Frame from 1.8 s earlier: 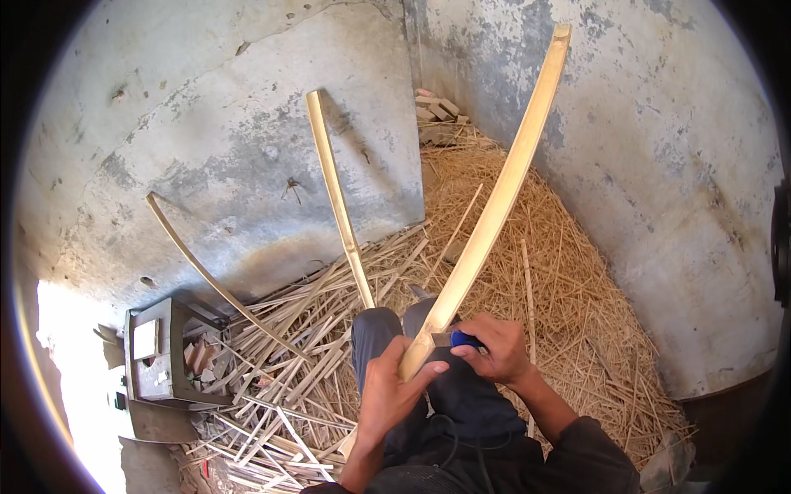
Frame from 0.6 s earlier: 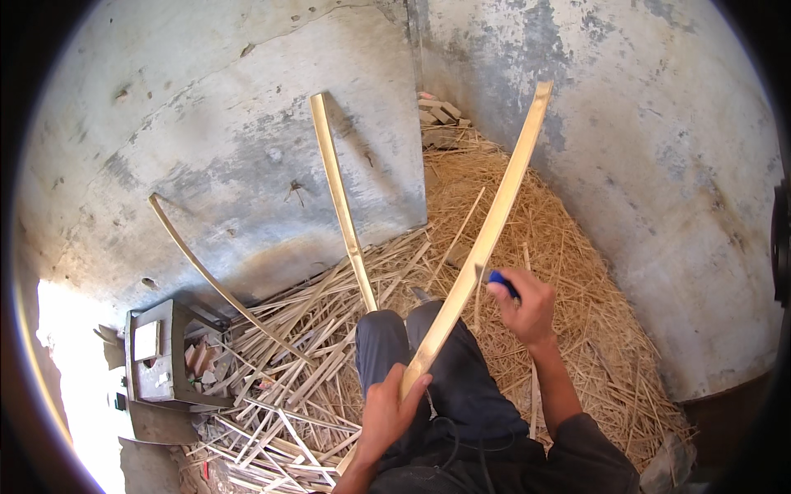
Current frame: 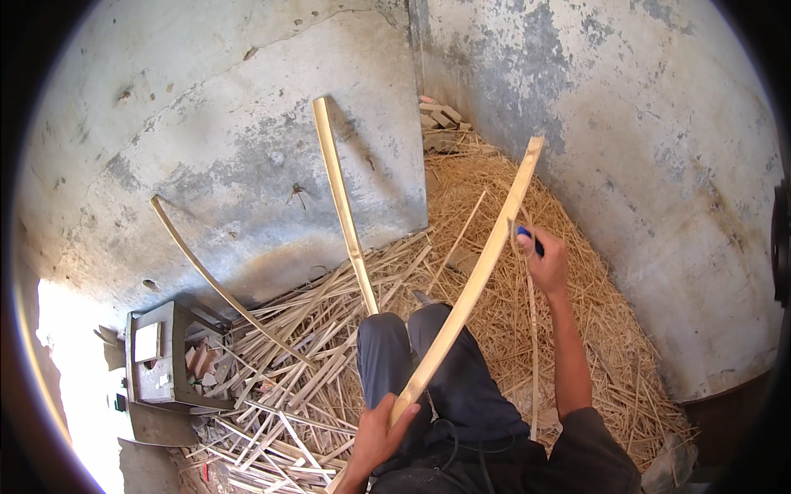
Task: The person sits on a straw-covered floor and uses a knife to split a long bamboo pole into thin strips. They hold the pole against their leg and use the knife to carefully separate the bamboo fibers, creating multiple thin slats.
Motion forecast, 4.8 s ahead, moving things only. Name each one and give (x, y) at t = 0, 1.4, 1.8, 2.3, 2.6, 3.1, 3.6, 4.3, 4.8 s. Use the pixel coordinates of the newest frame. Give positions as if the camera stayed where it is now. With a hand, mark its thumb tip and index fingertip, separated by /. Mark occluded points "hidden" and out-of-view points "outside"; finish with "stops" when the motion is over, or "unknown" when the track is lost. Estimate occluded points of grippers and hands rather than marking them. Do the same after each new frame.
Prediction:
long bamboo slat: (467, 300) (481, 255) (504, 250) (490, 229) (478, 213) (479, 218) (476, 223) (501, 280) (472, 242)
blue-handled utility knife: (526, 236) (496, 290) (507, 287) (506, 280) (468, 344) (452, 348) (452, 344) (564, 243) (474, 331)
left hand: (417, 406)/(395, 415) (405, 368)/(435, 386) (419, 362)/(452, 371) (438, 370)/(439, 377) (434, 364)/(432, 371) (433, 356)/(428, 364) (430, 353)/(424, 364) (436, 388)/(424, 398) (426, 360)/(412, 373)
right hand: (519, 237)/(521, 231) (486, 294)/(471, 267) (488, 303)/(474, 265) (491, 290)/(489, 261) (459, 355)/(468, 333) (447, 359)/(458, 339) (444, 356)/(460, 335) (546, 242)/(550, 243) (465, 334)/(473, 321)

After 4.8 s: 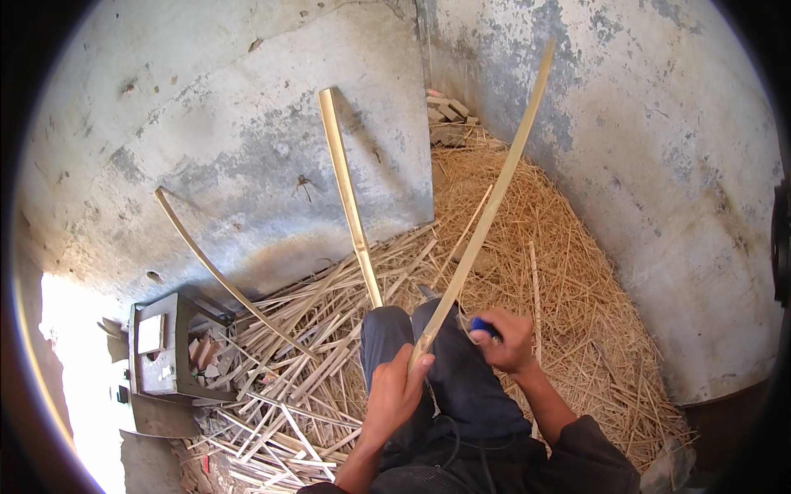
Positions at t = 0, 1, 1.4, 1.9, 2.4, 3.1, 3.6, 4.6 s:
long bamboo slat: (480, 236) (494, 232) (493, 245) (484, 276) (479, 293) (468, 289) (461, 291) (407, 277)
blue-handled utility knife: (480, 326) (460, 338) (495, 295) (524, 252) (555, 189) (547, 178) (544, 178) (570, 212)
left hand: (430, 355)/(416, 367) (442, 356)/(417, 359) (433, 370)/(410, 376) (419, 394)/(398, 399) (411, 408)/(392, 413) (405, 403)/(388, 410) (402, 400)/(384, 407) (375, 372)/(389, 397)
right hand: (470, 329)/(479, 316) (452, 343)/(466, 327) (483, 301)/(496, 289) (515, 251)/(521, 243) (544, 186)/(549, 184) (537, 173)/(542, 173) (534, 173)/(539, 172) (561, 210)/(562, 209)

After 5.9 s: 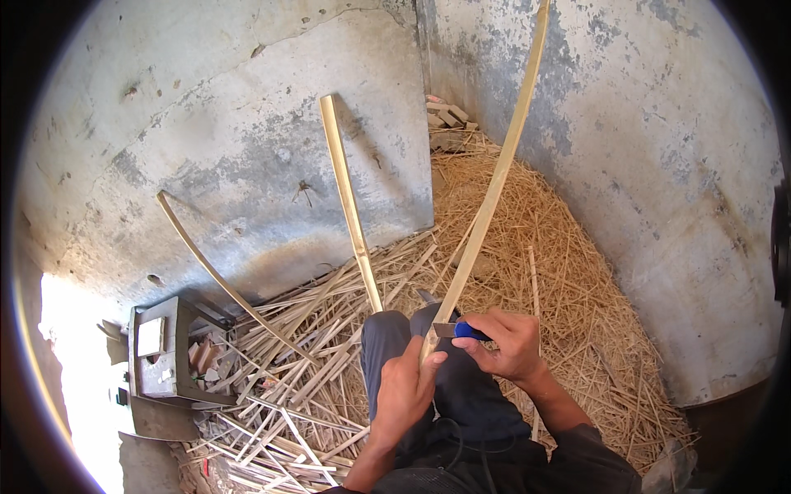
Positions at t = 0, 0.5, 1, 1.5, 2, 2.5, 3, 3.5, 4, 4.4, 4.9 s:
long bamboo slat: (486, 212) (481, 216) (498, 238) (488, 242) (493, 253) (486, 276) (479, 295) (471, 291) (468, 296) (481, 310) (414, 294)
blue-handled utility knife: (465, 330) (457, 335) (514, 279) (501, 287) (495, 292) (530, 251) (559, 183) (550, 172) (550, 175) (603, 170) (597, 223)
left hand: (444, 350)/(429, 356) (440, 346)/(430, 351) (443, 360)/(430, 371) (434, 366)/(420, 377) (433, 376)/(418, 386) (419, 397)/(404, 405) (406, 417)/(395, 424) (402, 416)/(393, 422) (401, 414)/(389, 420) (392, 423)/(386, 427) (365, 399)/(374, 423)
right hand: (452, 344)/(465, 325) (449, 346)/(461, 325) (492, 288)/(504, 275) (488, 293)/(498, 279) (483, 299)/(495, 287) (513, 257)/(522, 247) (547, 180)/(551, 178) (539, 167)/(544, 167) (539, 170)/(543, 170) (581, 156)/(583, 159) (590, 229)/(598, 227)

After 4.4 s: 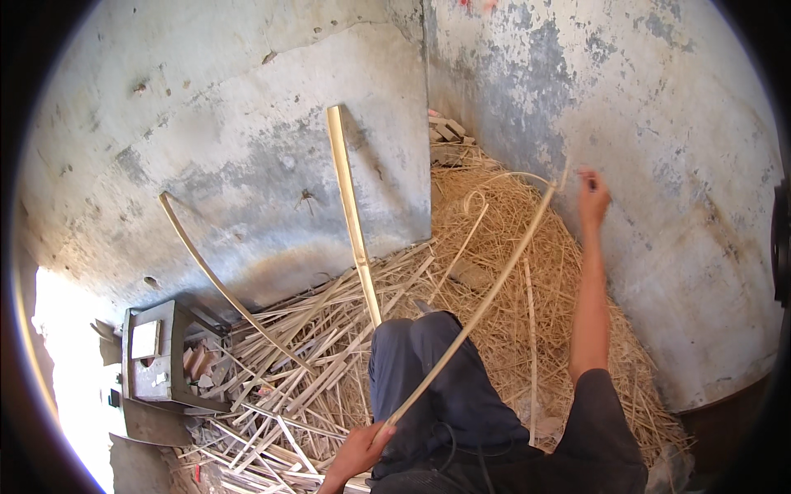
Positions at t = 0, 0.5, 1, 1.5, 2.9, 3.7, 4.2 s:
long bamboo slat: (476, 319) (411, 304) (532, 309) (502, 312) (485, 249) (501, 246) (499, 236)
blue-handled utility knife: (591, 183) (586, 234) (477, 282) (481, 287) (502, 301) (515, 295) (466, 341)
left hand: (392, 430)/(386, 435) (364, 407)/(373, 432) (462, 383)/(450, 392) (449, 369)/(431, 373) (422, 352)/(443, 386) (439, 352)/(453, 364) (440, 352)/(446, 356)
right hand: (570, 170)/(572, 172) (579, 239)/(586, 238) (481, 289)/(484, 285) (486, 292)/(492, 289) (471, 304)/(472, 287) (490, 300)/(493, 280) (459, 354)/(467, 333)

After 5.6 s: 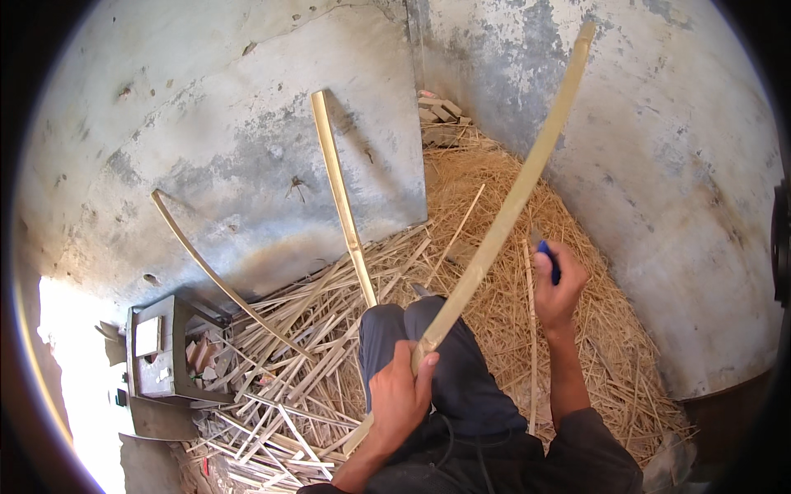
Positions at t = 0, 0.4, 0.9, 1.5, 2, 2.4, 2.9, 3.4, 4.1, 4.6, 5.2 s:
long bamboo slat: (491, 247) (491, 240) (486, 240) (483, 238) (461, 222) (474, 216) (481, 211) (500, 253) (479, 213) (472, 215) (478, 244)
blue-handled utility knife: (546, 257) (455, 342) (452, 338) (448, 338) (498, 296) (443, 334) (443, 335) (553, 239) (443, 341) (441, 337) (487, 282)
left hand: (434, 355)/(418, 353) (444, 346)/(420, 341) (434, 343)/(419, 339) (434, 345)/(417, 343) (415, 345)/(402, 347) (430, 341)/(414, 342) (428, 339)/(431, 342) (429, 372)/(428, 386) (428, 349)/(421, 354) (424, 345)/(413, 352) (425, 364)/(413, 372)
right hand: (530, 255)/(537, 252) (443, 351)/(456, 331) (440, 348)/(457, 329) (440, 346)/(457, 328) (485, 299)/(494, 288) (434, 345)/(445, 325) (434, 344)/(447, 325) (537, 236)/(538, 239) (432, 351)/(443, 332) (431, 347)/(444, 328) (474, 289)/(485, 277)

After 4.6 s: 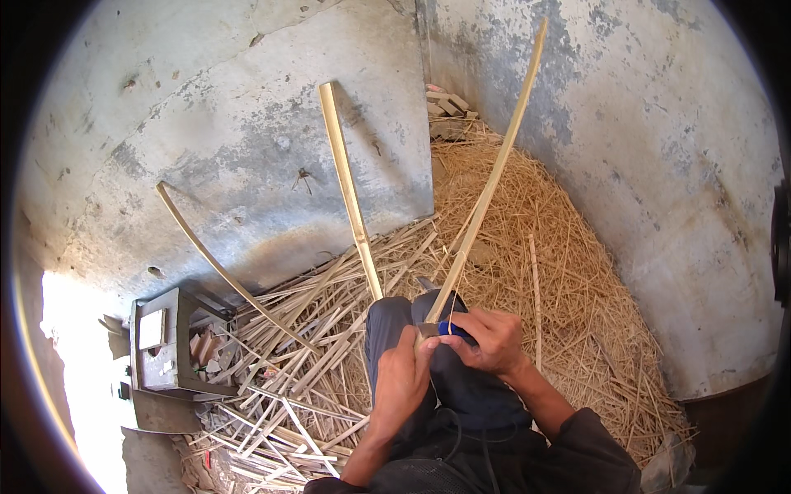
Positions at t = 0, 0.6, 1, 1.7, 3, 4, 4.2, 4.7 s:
long bamboo slat: (483, 207) (489, 236) (480, 250) (472, 291) (428, 278) (493, 193) (494, 196) (493, 213)
blue-handled utility knife: (450, 330) (497, 275) (492, 276) (537, 216) (538, 266) (459, 320) stops
left hand: (433, 337)/(421, 345) (433, 357)/(420, 365) (420, 368)/(407, 375) (407, 399)/(394, 405) (389, 368)/(404, 385) (440, 331)/(440, 332) (442, 330)/(435, 326) (439, 328)/(429, 323)
right hand: (440, 339)/(453, 321) (484, 282)/(495, 270) (486, 277)/(494, 263) (526, 211)/(528, 206) (532, 270)/(538, 272) (452, 333)/(459, 312) stops

